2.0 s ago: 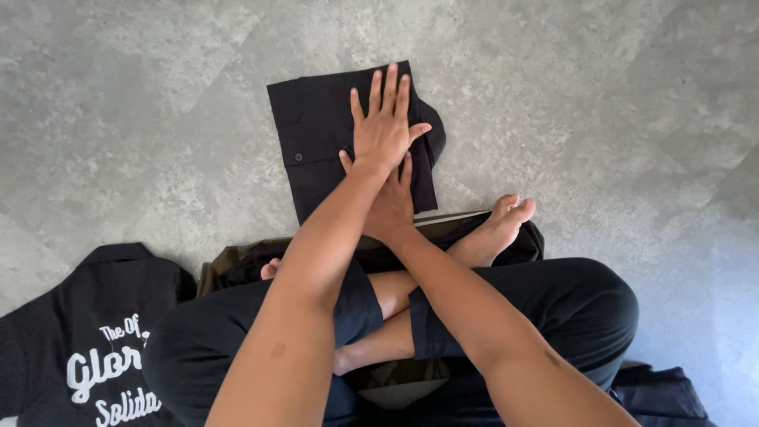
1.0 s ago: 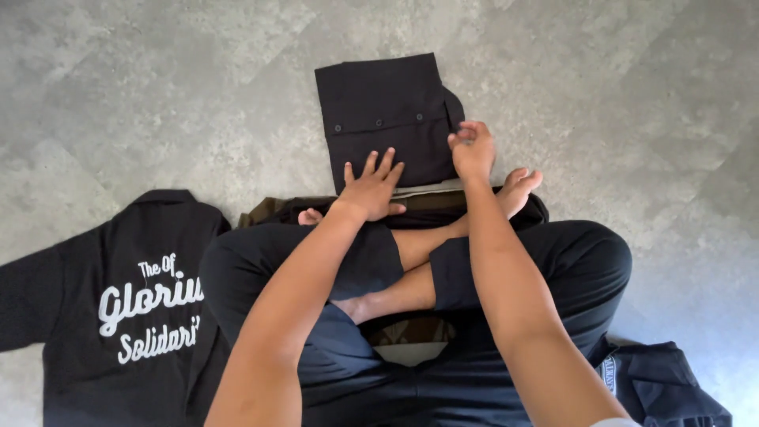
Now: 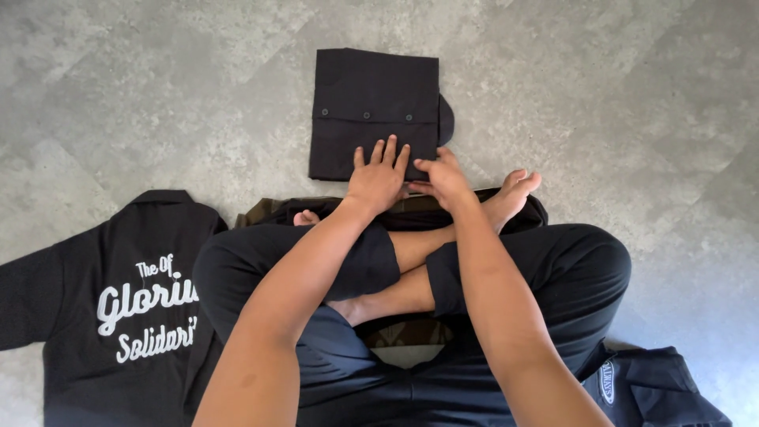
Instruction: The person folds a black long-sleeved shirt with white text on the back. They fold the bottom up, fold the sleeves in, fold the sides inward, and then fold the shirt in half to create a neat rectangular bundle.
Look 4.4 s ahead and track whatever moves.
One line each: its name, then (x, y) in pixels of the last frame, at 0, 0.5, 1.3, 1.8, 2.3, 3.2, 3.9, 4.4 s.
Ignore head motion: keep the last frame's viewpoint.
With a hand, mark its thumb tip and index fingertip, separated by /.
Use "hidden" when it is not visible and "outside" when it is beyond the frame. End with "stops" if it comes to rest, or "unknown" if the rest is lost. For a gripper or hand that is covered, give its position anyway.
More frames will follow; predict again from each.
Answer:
black button-up shirt with oval chest patches: (376, 116) (374, 111) (366, 125) (392, 141) (398, 130) (398, 127) stops
left hand: (403, 194)/(404, 147) (388, 154)/(398, 134) (351, 138)/(347, 128) (359, 161)/(372, 142) (356, 138)/(359, 118) (337, 117)/(330, 117) (335, 107)/(331, 110) (387, 120)/(364, 88)
right hand: (416, 157)/(432, 151) (438, 126)/(437, 151) (440, 130)/(452, 98) (438, 138)/(432, 104) (444, 108)/(439, 107) (458, 111)/(465, 90) (457, 115)/(457, 99) (409, 121)/(432, 92)

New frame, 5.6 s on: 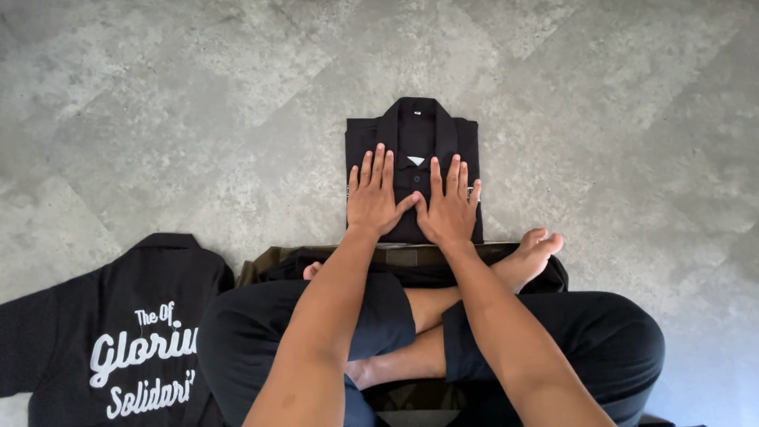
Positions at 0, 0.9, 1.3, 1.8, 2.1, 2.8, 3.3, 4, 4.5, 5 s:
black button-up shirt with oval chest patches: (413, 176) (415, 177) (415, 179) (414, 177) (414, 172) (424, 186) (420, 191) (416, 202) (359, 234) (436, 357)
left hand: (420, 196)/(389, 154) (414, 217)/(397, 162) (416, 243)/(401, 178) (418, 232)/(399, 178) (365, 186)/(342, 171) (372, 180)/(366, 164) (366, 195)/(368, 163) (354, 207)/(352, 165) (301, 243)/(287, 187) (371, 394)/(355, 305)
right hand: (417, 194)/(436, 160) (425, 203)/(440, 162) (419, 218)/(454, 178) (417, 233)/(454, 176) (465, 183)/(483, 167) (474, 190)/(472, 169) (466, 200)/(471, 170) (463, 197)/(471, 161) (435, 208)/(438, 172) (509, 335)/(520, 286)

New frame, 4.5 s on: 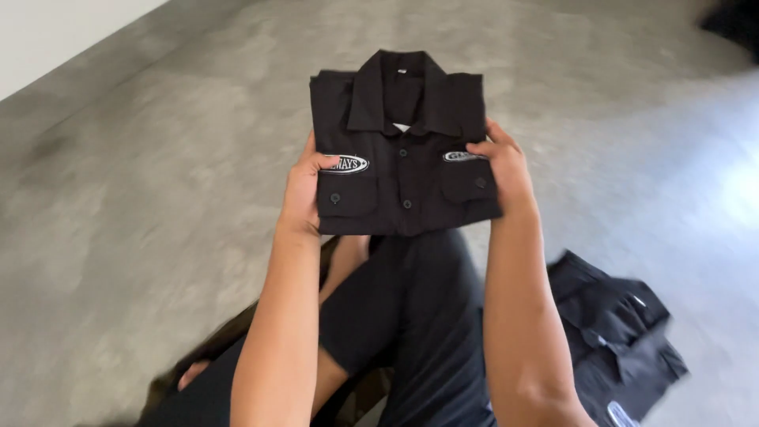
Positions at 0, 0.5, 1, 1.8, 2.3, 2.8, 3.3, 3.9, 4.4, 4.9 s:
black button-up shirt with oval chest patches: (403, 147) (462, 272) (454, 314) (420, 330) (417, 323) (421, 320) (460, 300) (537, 408) stops
black shirt with white script on the back: (175, 284) (175, 284) (175, 284) (175, 284) (175, 284) (175, 284) (175, 284) (175, 284) (175, 284) outside
left hand: (345, 162)/(334, 114) (409, 286)/(394, 215) (398, 309)/(378, 270) (415, 376)/(391, 313) (427, 398)/(398, 326) (435, 389)/(422, 322) (463, 364)/(454, 307) (497, 381)/(470, 292) outside outside
right hand: (464, 145)/(467, 115) (527, 264)/(538, 223) (523, 298)/(523, 289) (448, 330)/(461, 283) (418, 348)/(418, 302) (419, 303)/(416, 262) (451, 323)/(452, 280) (478, 283)/(468, 274) (126, 387)/(98, 377) (173, 360)/(153, 328)

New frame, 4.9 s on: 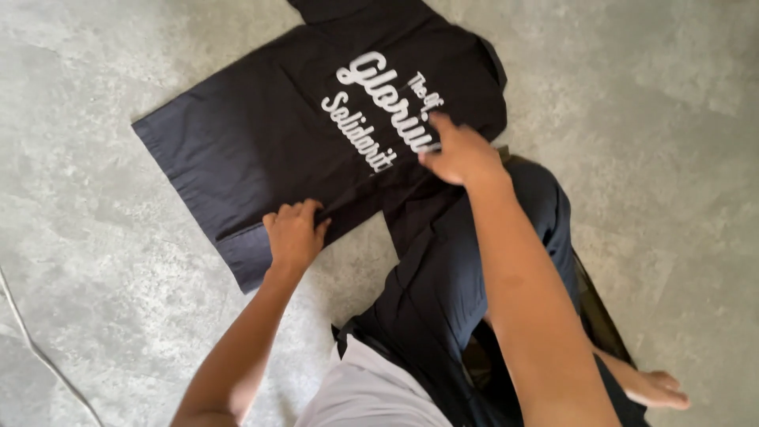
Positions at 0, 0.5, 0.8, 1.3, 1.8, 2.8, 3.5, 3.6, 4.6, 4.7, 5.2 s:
black shirt with white script on the back: (326, 136) (362, 142) (392, 141) (415, 144) (383, 130) (638, 156) outside outside outside outside outside
left hand: (325, 226)/(316, 210) (342, 253)/(343, 232) (332, 258)/(336, 242) (335, 248)/(337, 242) (316, 210)/(322, 197) (491, 136)/(498, 144) (631, 226)/(673, 196) (629, 223)/(675, 195) (647, 203)/(645, 192) (641, 198)/(647, 190) (633, 158)/(640, 154)
right hand: (421, 158)/(433, 118) (463, 180)/(468, 173) (539, 153)/(567, 136) (547, 160)/(542, 154) (529, 182)/(519, 167) (713, 338)/(694, 308) (737, 362)/outside (725, 366)/outside (677, 387)/(685, 367) (691, 375)/(697, 373) outside

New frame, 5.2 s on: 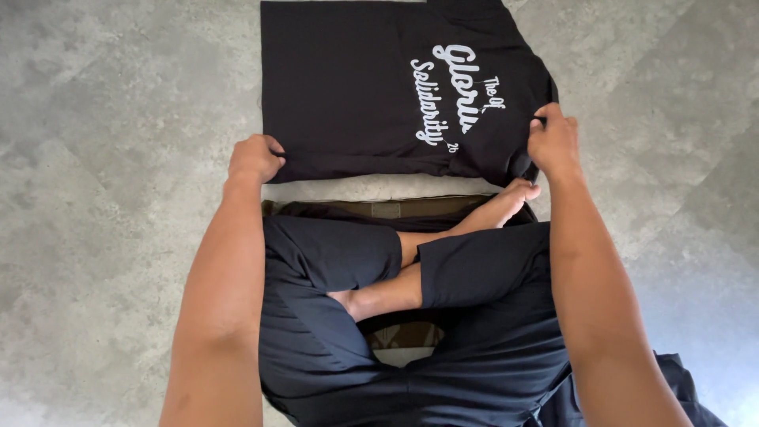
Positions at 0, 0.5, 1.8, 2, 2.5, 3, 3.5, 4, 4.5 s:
left hand: (279, 160)/(280, 152) (262, 143)/(263, 139) (251, 141)/(251, 142) (246, 126)/(247, 127) (264, 142)/(247, 137) (255, 165)/(253, 166) (257, 163)/(245, 161) (363, 142)/(360, 128) (466, 202)/(467, 158)
right hand: (537, 123)/(536, 117) (568, 87)/(619, 52) (506, 117)/(514, 114) (523, 96)/(522, 96) (522, 111)/(539, 98) (523, 155)/(532, 146) (525, 156)/(530, 155) (490, 155)/(487, 153) (472, 165)/(482, 156)

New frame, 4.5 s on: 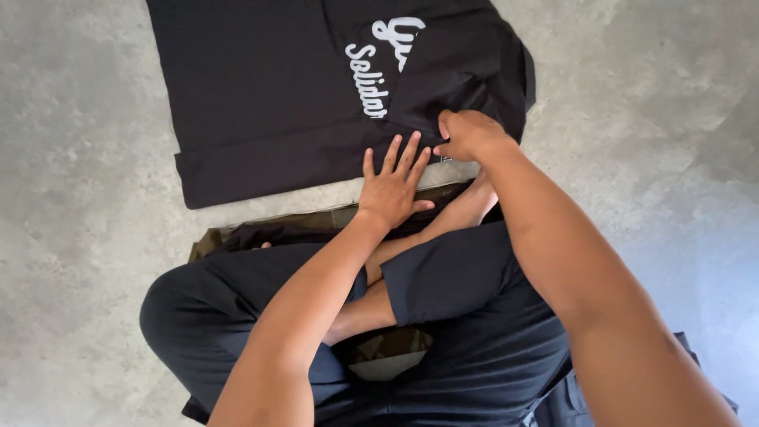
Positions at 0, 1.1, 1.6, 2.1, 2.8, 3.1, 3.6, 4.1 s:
black shirt with white script on the back: (342, 89) (308, 112) stops
left hand: (433, 204)/(429, 150) (254, 193)/(219, 166) (337, 140)/(326, 127) (381, 86)/(375, 87) (353, 65)/(369, 75) (370, 116)/(378, 124) (374, 147)/(355, 113) (369, 152)/(365, 138)
right hand: (437, 154)/(449, 140) (412, 175)/(423, 165) (455, 93)/(464, 92) (448, 85)/(445, 78) (447, 90)/(443, 80) (475, 62)/(454, 100) (440, 131)/(432, 114) (455, 137)/(451, 129)

